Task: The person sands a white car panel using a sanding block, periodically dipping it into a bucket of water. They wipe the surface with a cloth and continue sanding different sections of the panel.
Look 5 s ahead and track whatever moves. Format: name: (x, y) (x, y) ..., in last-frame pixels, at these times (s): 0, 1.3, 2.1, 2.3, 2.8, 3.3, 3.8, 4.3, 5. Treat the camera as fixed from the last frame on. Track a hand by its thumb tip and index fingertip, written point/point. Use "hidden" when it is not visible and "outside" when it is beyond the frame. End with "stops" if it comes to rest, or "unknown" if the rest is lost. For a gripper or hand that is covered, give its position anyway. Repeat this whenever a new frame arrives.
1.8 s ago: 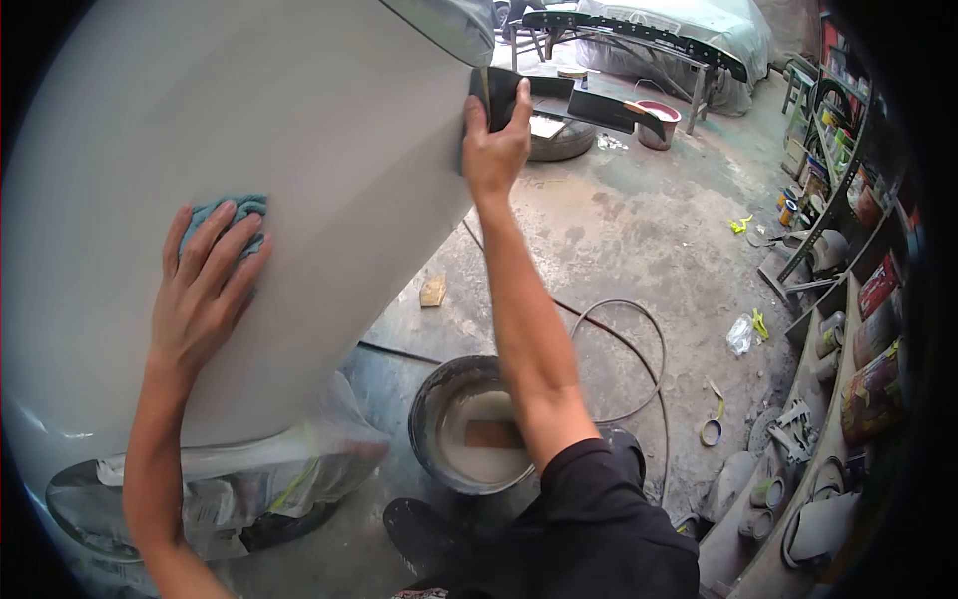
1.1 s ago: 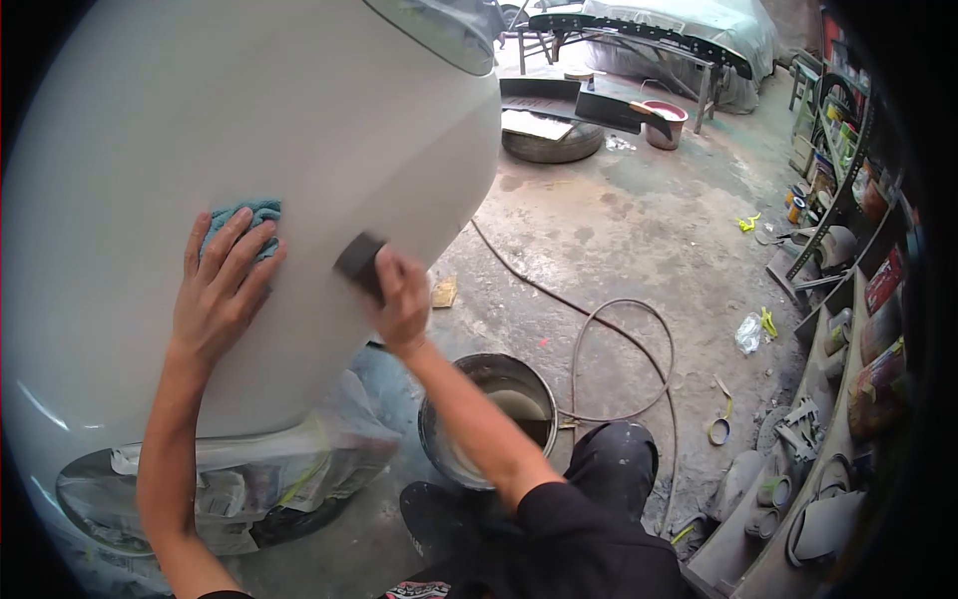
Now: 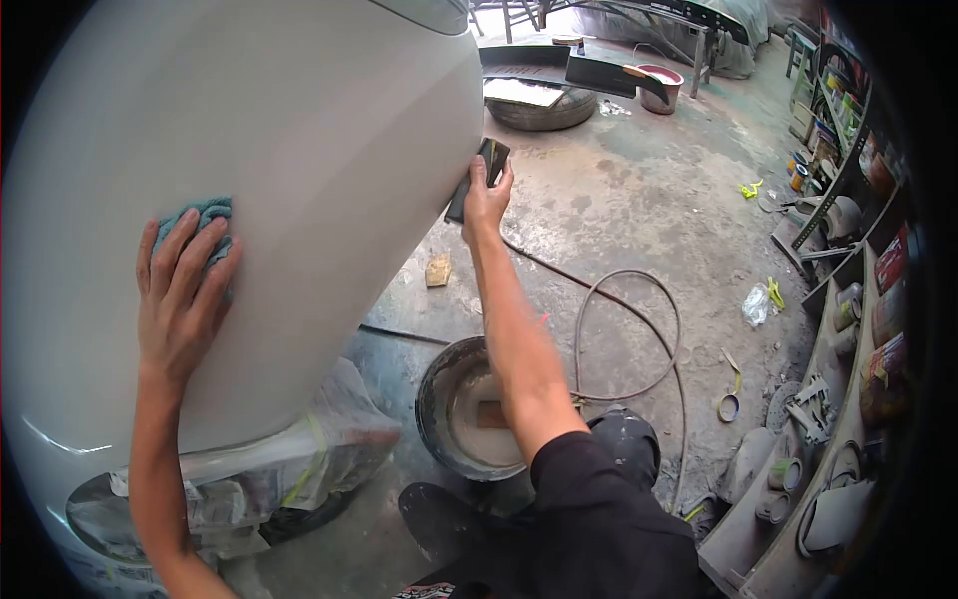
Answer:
black sanding block: (481, 175) (476, 184) (457, 213) (461, 169) (435, 127) (441, 83) (493, 69) (486, 62) (372, 245)
right hand: (471, 161)/(501, 162) (469, 172)/(494, 173) (455, 193)/(481, 192) (440, 174)/(493, 155) (406, 157)/(457, 113) (411, 115)/(455, 71) (464, 76)/(513, 56) (457, 75)/(500, 56) (380, 240)/(420, 201)

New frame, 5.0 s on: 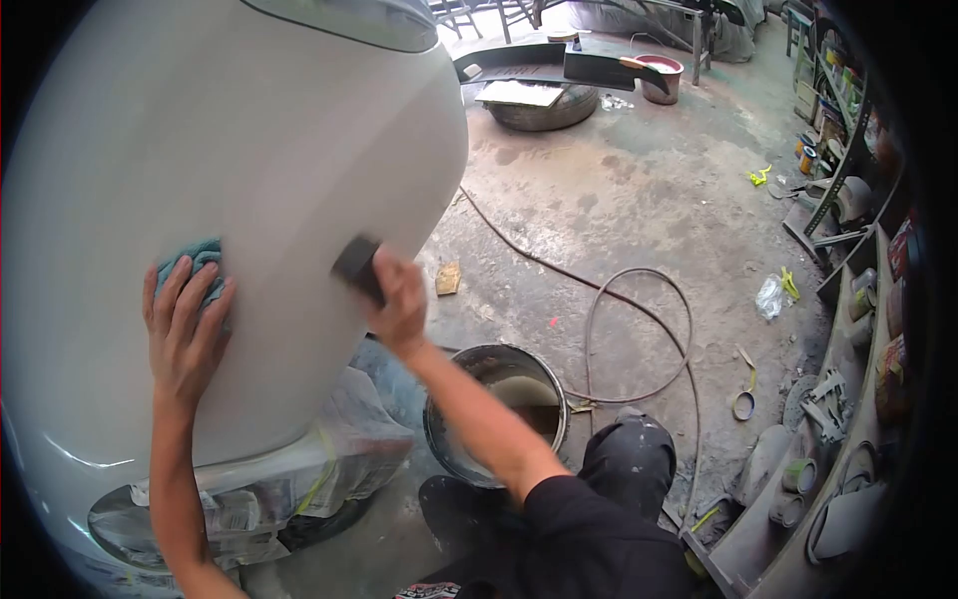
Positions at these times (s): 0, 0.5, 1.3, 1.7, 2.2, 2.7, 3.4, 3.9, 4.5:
black sanding block: (361, 267) (406, 244) (434, 252) (423, 243) (400, 233) (420, 159) (395, 138) (313, 230) (336, 222)
right hand: (370, 260)/(403, 221) (393, 256)/(439, 224) (423, 238)/(461, 230) (413, 240)/(460, 215) (396, 235)/(425, 200) (405, 181)/(447, 140) (375, 162)/(416, 117) (332, 224)/(354, 177) (346, 224)/(375, 174)

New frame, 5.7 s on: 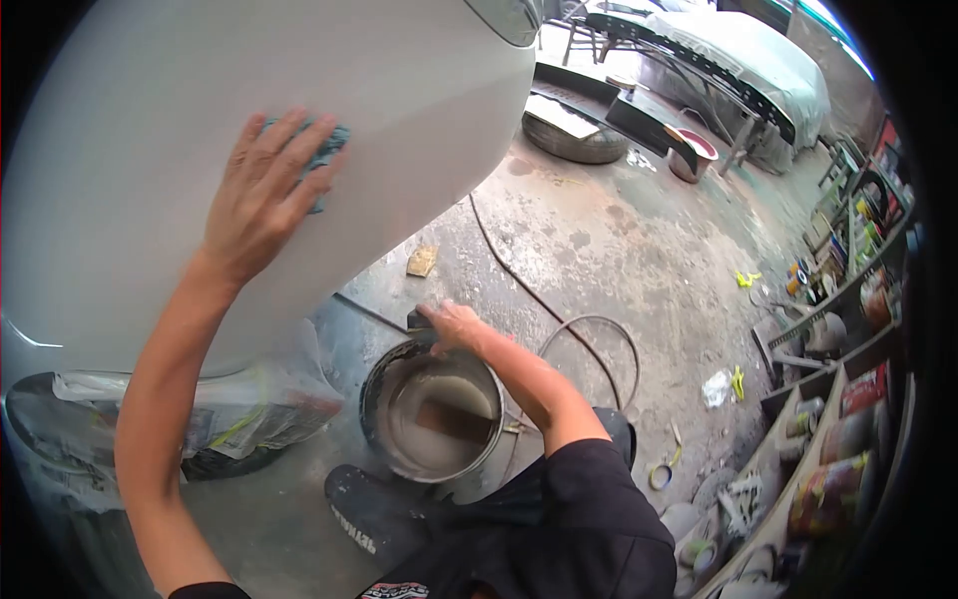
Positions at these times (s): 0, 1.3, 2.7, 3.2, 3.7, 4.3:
black sanding block: (421, 322) (469, 353) (490, 364) (491, 349) (492, 342) (478, 331)
blue cloth: (310, 153) (413, 405) (455, 311) (453, 308) (431, 311) (446, 384)
left hand: (313, 179)/(336, 147) (417, 400)/(405, 382) (461, 323)/(452, 295) (457, 319)/(451, 287) (435, 313)/(422, 292) (453, 380)/(434, 376)
right hand: (437, 352)/(423, 308) (483, 360)/(458, 350) (498, 383)/(489, 343) (500, 366)/(492, 340) (502, 342)/(480, 336) (497, 342)/(464, 327)

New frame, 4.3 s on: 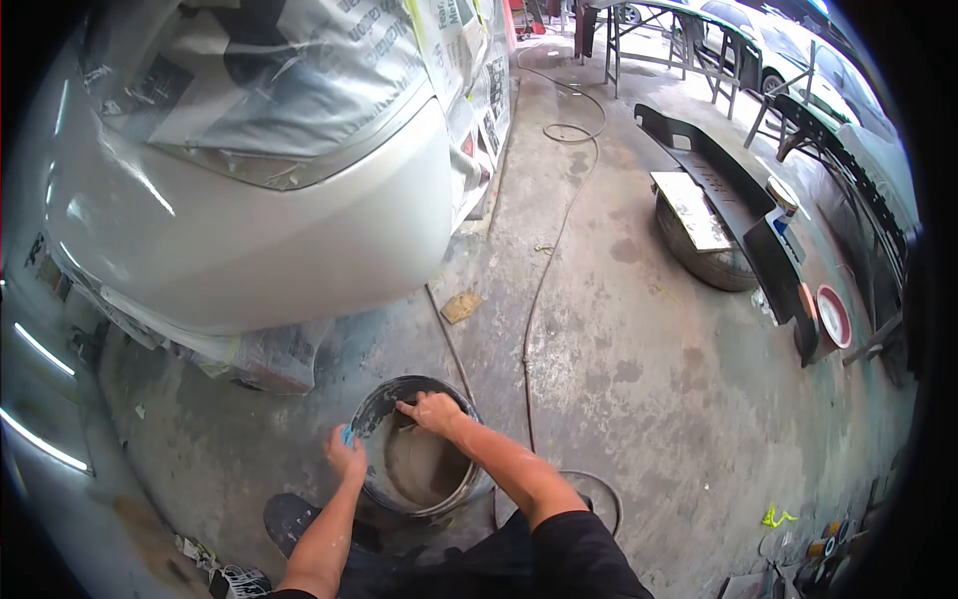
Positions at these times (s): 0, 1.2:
black sanding block: (407, 413) (408, 456)
blue cloth: (347, 436) (375, 409)
left hand: (355, 437)/(342, 424) (381, 415)/(379, 396)
right hand: (417, 433)/(398, 403) (410, 468)/(410, 441)

